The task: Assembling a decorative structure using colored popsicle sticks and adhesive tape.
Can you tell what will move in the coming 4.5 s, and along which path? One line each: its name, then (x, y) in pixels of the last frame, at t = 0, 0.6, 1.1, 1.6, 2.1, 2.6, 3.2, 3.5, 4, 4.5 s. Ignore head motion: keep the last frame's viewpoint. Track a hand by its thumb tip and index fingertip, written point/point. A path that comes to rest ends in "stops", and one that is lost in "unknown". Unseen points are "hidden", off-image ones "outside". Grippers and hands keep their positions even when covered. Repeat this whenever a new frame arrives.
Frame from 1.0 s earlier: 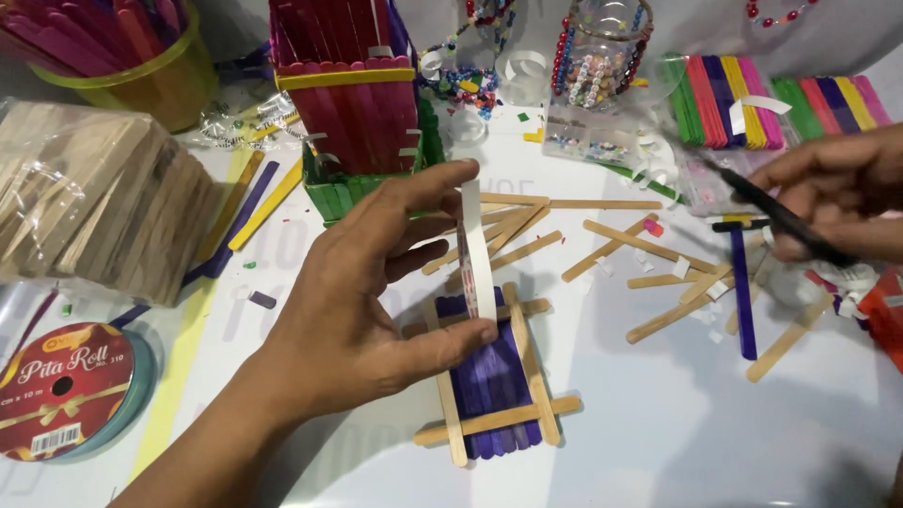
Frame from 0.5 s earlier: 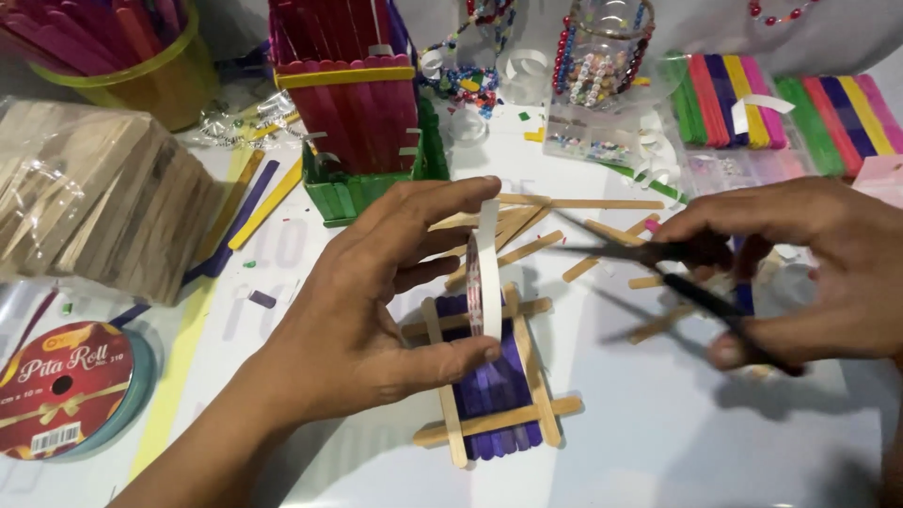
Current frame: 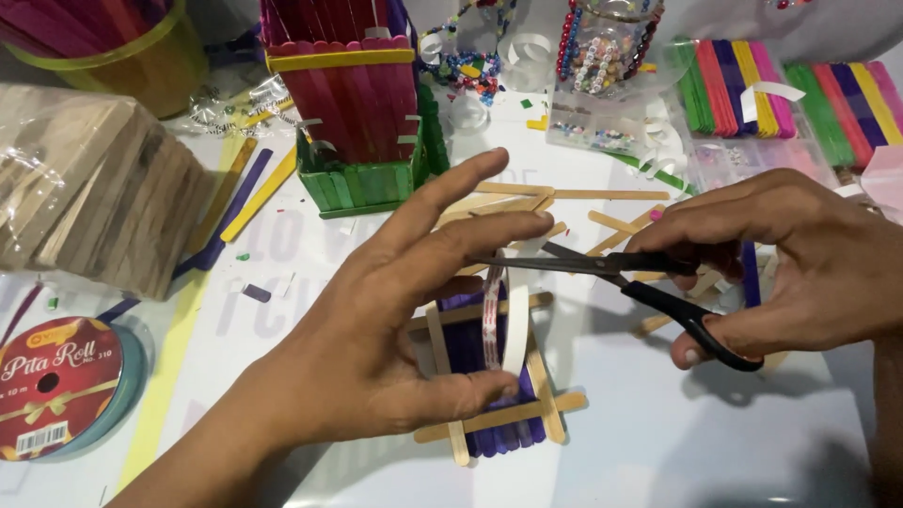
white tape roll: (505, 317) (503, 327) (507, 336) (509, 347) (504, 353) (490, 315) (524, 284) (556, 295) (648, 228) (623, 219)
black-handled scissors: (621, 272) (614, 283) (631, 298) (650, 323) (652, 325) (668, 199) (647, 215) (654, 206) stops
small piece of white tape: hidden hidden hidden hidden hidden (479, 158) (473, 132) (489, 146) (511, 185) (579, 246)
left hand: (515, 380)/(542, 225) (515, 388)/(540, 227) (517, 391)/(562, 251) (510, 398)/(573, 265) (525, 409)/(553, 204) (506, 375)/(469, 122) (545, 348)/(459, 118) (572, 364)/(470, 138) (353, 218)/(494, 177) (392, 247)/(572, 241)
right hand: (677, 360)/(630, 254) (671, 359)/(621, 268) (676, 374)/(639, 289) (709, 435)/(650, 358) (748, 445)/(624, 302) (702, 295)/(675, 195) (658, 256)/(636, 204) (550, 396)/(540, 268) (636, 290)/(676, 292) (595, 268)/(582, 255)

